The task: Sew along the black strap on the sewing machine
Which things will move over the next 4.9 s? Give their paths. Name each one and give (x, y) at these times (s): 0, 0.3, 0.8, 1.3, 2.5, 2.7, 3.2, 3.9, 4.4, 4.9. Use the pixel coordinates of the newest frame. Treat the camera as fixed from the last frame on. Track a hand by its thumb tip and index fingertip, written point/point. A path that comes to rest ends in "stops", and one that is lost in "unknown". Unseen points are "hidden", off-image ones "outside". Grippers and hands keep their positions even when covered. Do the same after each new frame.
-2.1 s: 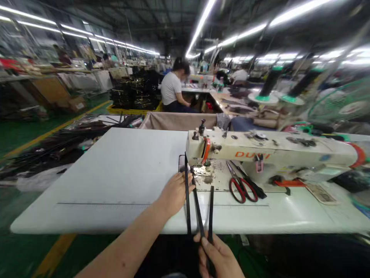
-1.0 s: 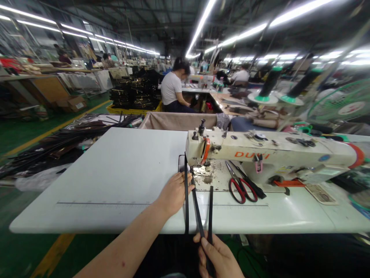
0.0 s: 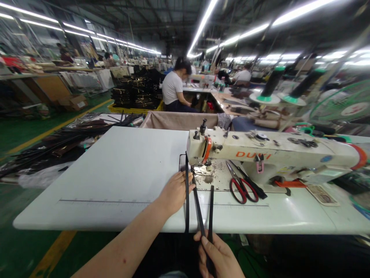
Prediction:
left hand: (194, 185)/(195, 177) (194, 185)/(196, 177) (194, 185)/(195, 177) (194, 184)/(196, 178) (194, 185)/(195, 178) (194, 185)/(195, 178) (194, 185)/(194, 177) (189, 180)/(183, 187) (189, 178)/(181, 185) (189, 179)/(186, 183)
right hand: (203, 235)/(196, 239) (202, 234)/(196, 238) (202, 235)/(196, 239) (201, 236)/(196, 240) (201, 233)/(196, 238) (202, 234)/(197, 238) (199, 230)/(196, 233) (189, 253)/(189, 254) (192, 247)/(189, 244) (191, 242)/(188, 239)

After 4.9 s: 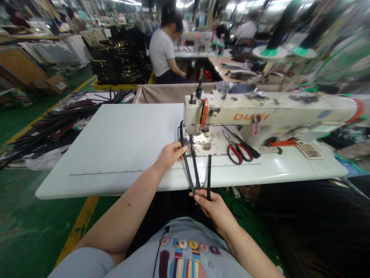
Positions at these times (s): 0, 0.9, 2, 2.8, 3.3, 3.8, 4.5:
left hand: (188, 146)/(187, 151) (187, 145)/(191, 149) (184, 143)/(189, 147) (186, 144)/(189, 148) (187, 145)/(188, 150) (185, 142)/(189, 150) (187, 145)/(189, 144)
right hand: (194, 194)/(191, 193) (193, 192)/(197, 201) (196, 197)/(201, 196) (197, 195)/(199, 196) (196, 198)/(195, 203) (196, 197)/(194, 201) (196, 202)/(194, 204)

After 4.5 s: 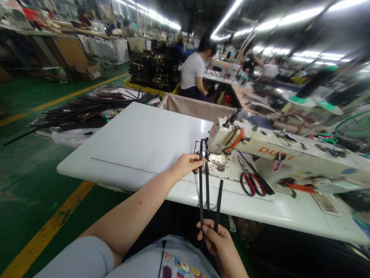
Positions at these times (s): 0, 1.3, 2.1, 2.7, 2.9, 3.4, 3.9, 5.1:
black strap: (207, 184) (209, 177) (208, 177) (207, 186) (207, 186) (209, 184) (209, 181) (209, 175)
left hand: (206, 162)/(206, 161) (210, 172)/(210, 167) (208, 175)/(210, 171) (208, 172)/(209, 166) (208, 171)/(209, 165) stops
right hand: (202, 223)/(198, 225) (210, 198)/(205, 196) (207, 188)/(204, 192) (211, 214)/(205, 211) (208, 217)/(203, 213) (207, 218)/(201, 220) (221, 212)/(215, 223) (213, 189)/(210, 180)

